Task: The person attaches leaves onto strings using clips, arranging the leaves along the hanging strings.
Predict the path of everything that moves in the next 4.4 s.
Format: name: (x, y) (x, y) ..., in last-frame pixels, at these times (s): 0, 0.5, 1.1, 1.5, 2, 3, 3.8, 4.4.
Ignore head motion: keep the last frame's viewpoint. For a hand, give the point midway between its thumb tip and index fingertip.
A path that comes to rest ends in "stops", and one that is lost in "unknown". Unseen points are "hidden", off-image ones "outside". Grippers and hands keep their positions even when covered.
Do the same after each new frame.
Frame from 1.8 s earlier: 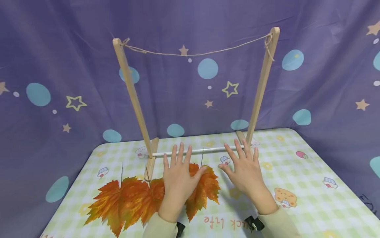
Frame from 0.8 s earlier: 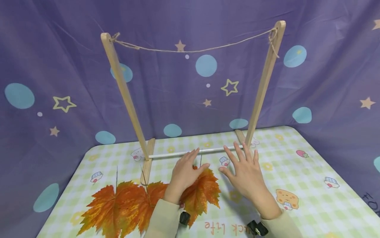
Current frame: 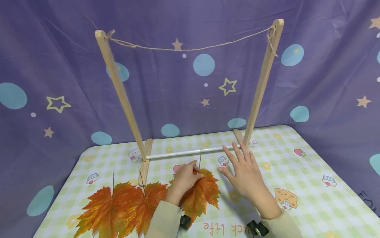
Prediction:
orange maple leaf: (200, 191) (198, 187) (199, 185) (199, 185) (200, 185) (200, 187) (198, 183) (190, 179)
left hand: (196, 167) (197, 161) (196, 158) (198, 158) (198, 159) (199, 159) (197, 154) (188, 150)
right hand: (216, 157) (219, 151) (228, 155) (240, 167) (250, 180) (251, 192) stops

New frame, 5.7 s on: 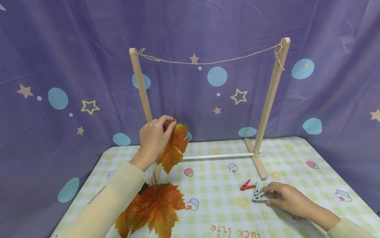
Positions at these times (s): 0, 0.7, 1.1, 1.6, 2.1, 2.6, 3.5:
orange maple leaf: (173, 145) (168, 128) (168, 127) (169, 126) (168, 127) (169, 127) (171, 122)
gray clothespin: (260, 199) (255, 193) (243, 183) (228, 156) (214, 129) (196, 114) (175, 76)
left hand: (171, 122) (163, 104) (163, 101) (163, 100) (162, 100) (162, 99) (162, 95)
right hand: (259, 198) (255, 191) (243, 179) (227, 152) (211, 126) (192, 109) (173, 70)

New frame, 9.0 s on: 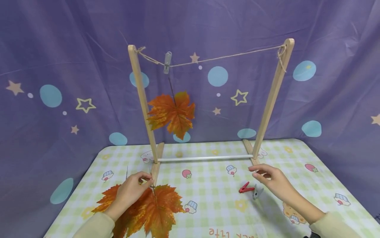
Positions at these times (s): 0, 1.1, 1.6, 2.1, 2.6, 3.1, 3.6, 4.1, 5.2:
orange maple leaf: (157, 208) (157, 208) (157, 209) (157, 209) (162, 206) (169, 203) (179, 190) (189, 175) (210, 145)
left hand: (149, 179) (150, 188) (151, 189) (151, 189) (156, 183) (167, 176) (178, 165) (186, 154) (207, 126)
right hand: (246, 171) (254, 188) (251, 189) (251, 190) (253, 190) stops

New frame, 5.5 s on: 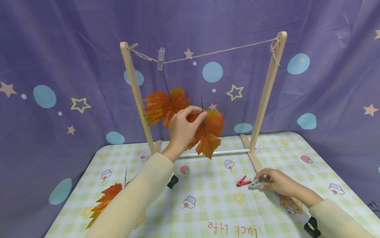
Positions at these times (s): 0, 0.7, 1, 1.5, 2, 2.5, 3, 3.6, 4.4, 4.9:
orange maple leaf: (205, 132) (203, 118) (201, 117) (200, 115) (202, 117) (202, 115) stops
gray clothespin: (256, 184) (254, 180) (249, 176) (245, 160) (238, 139) (227, 122) (221, 105) (214, 84) (205, 62) (203, 51)
left hand: (200, 112) (197, 99) (197, 98) (196, 96) (196, 97) (197, 94) (198, 92) (197, 89) stops
right hand: (252, 183) (249, 176) (247, 172) (240, 156) (234, 136) (226, 119) (220, 99) (213, 77) (203, 55) (201, 41)

